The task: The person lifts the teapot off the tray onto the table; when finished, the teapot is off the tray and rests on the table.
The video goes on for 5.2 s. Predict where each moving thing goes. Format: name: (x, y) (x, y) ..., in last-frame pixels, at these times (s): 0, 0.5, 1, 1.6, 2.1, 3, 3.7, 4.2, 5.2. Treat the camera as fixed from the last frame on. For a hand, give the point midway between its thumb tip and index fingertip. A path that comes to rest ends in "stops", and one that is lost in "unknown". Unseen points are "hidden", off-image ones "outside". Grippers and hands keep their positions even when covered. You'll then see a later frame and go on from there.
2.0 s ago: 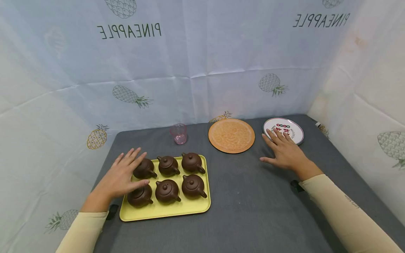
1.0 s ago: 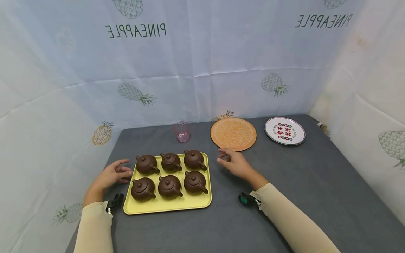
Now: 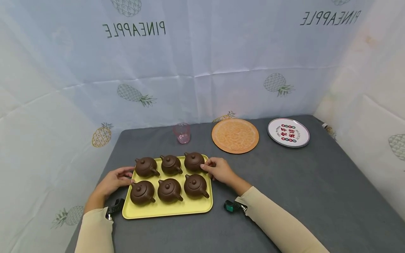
brown clay teapot: (194, 162) (194, 162) (199, 161) (224, 159) (227, 161) stops
right hand: (202, 169) (203, 168) (211, 167) (237, 166) (239, 167) (238, 163) (213, 182) (205, 196) (212, 192)

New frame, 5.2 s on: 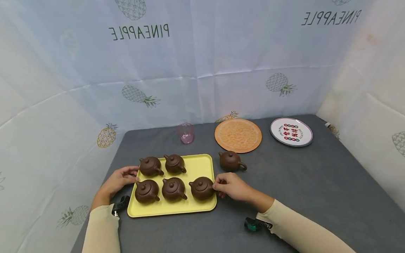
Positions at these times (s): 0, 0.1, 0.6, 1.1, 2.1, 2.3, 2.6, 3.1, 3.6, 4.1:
brown clay teapot: (202, 188) (203, 187) (220, 173) (243, 156) (255, 158) stops
right hand: (214, 191) (216, 189) (234, 177) (260, 160) (270, 161) (270, 162) (268, 162) (268, 161) (251, 157) (210, 171)

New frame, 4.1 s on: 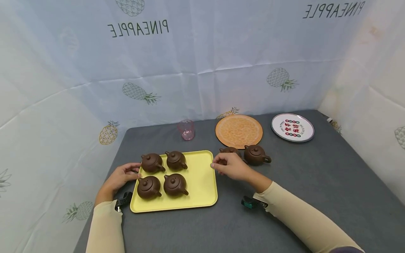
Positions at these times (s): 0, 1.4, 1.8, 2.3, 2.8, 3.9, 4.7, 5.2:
brown clay teapot: (175, 185) (175, 185) (174, 185) (176, 183) (185, 174) (242, 146) (279, 145) (279, 149)
right hand: (212, 168) (184, 190) (183, 188) (185, 183) (196, 174) (259, 146) (297, 148) (297, 151)

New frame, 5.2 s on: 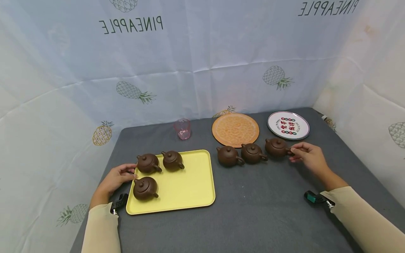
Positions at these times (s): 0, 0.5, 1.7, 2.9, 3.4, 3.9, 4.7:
right hand: (293, 149) (290, 151) (247, 148) (180, 162) (177, 166) (177, 166) (188, 164)

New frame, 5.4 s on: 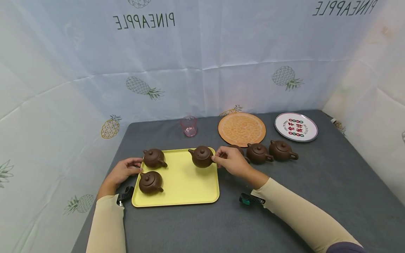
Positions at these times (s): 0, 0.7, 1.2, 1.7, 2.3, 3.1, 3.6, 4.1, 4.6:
brown clay teapot: (202, 157) (222, 162) (233, 173) (234, 180) stops
right hand: (214, 161) (236, 168) (246, 179) (248, 186) (247, 187) (240, 171) (193, 160) (167, 159) (160, 163)

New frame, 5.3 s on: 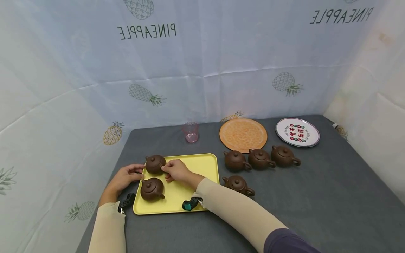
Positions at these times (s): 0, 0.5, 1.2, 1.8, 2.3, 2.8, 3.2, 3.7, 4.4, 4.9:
brown clay teapot: (155, 164) (160, 163) (167, 159) (192, 159) (218, 159) (244, 164) (257, 173) (264, 181) stops
right hand: (160, 172) (165, 171) (177, 166) (205, 165) (234, 165) (262, 172) (276, 181) (282, 189) (281, 190) (282, 184)

